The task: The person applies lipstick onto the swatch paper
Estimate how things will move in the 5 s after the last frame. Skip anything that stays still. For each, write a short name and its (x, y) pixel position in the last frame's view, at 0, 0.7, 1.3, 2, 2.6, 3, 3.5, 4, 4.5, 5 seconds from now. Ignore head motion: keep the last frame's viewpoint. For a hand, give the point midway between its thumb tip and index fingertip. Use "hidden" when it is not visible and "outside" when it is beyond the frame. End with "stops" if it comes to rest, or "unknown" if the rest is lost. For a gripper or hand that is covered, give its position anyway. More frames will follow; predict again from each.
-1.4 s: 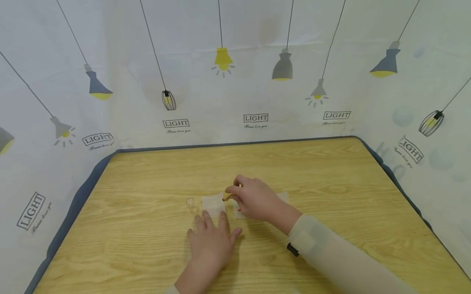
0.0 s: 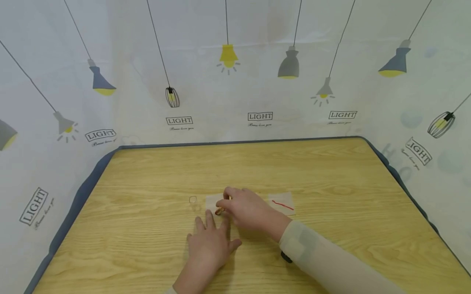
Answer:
red lipstick in metallic tube: (222, 210) (225, 202) (228, 195) (232, 188) (236, 186) (241, 186) (254, 185) (265, 187) (264, 192) (264, 192)
left hand: (235, 224) (235, 223) (235, 223) (236, 224) (233, 222) (237, 219) (250, 196) (264, 182) stops
right hand: (223, 207) (229, 199) (232, 193) (233, 185) (239, 184) (244, 183) (257, 183) (268, 190) (267, 194) (264, 192)

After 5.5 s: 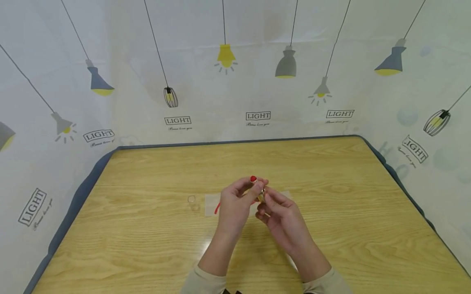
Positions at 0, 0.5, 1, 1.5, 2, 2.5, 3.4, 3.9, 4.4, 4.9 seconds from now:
left hand: (263, 180) (262, 179) (260, 181) (259, 176) (256, 178) (255, 176) (255, 179) (252, 180) (252, 180) (226, 179)

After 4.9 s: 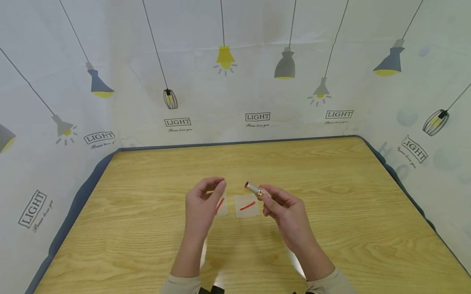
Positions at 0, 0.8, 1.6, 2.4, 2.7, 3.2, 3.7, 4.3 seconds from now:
clear plastic lipstick cap: (193, 204) (193, 204) (192, 202) (193, 193) (201, 191) (217, 192) (229, 195) (235, 197)
left hand: (225, 180) (193, 193) (196, 198) (201, 187) (208, 187) (221, 190) (231, 191) (235, 193)

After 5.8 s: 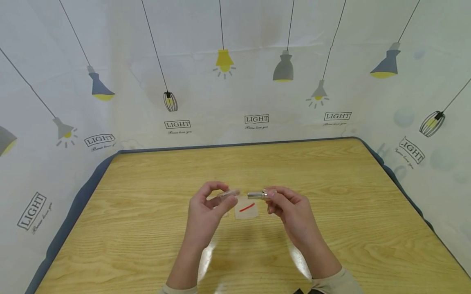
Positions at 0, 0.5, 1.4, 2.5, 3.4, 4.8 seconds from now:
red lipstick in metallic tube: (261, 195) (262, 194) (261, 195) (257, 198) (256, 198) (296, 191)
clear plastic lipstick cap: (230, 194) (231, 191) (237, 198) (245, 198) (245, 198) (295, 182)
left hand: (234, 192) (235, 192) (243, 196) (248, 196) (249, 196) (292, 174)
right hand: (265, 190) (267, 189) (265, 190) (260, 192) (259, 193) (293, 194)

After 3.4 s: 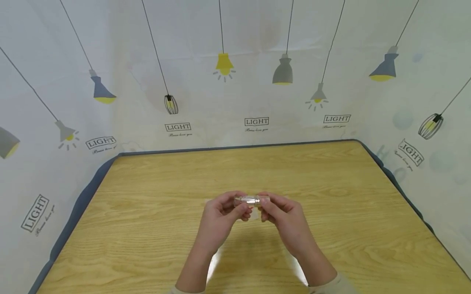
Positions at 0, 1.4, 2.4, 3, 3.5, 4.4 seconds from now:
red lipstick in metallic tube: (255, 200) (295, 193) (305, 197) stops
clear plastic lipstick cap: (245, 200) (294, 184) (306, 191) stops
left hand: (248, 198) (291, 177) (303, 186) (306, 186) (305, 184) (294, 191)
right hand: (258, 195) (292, 196) (301, 200) stops

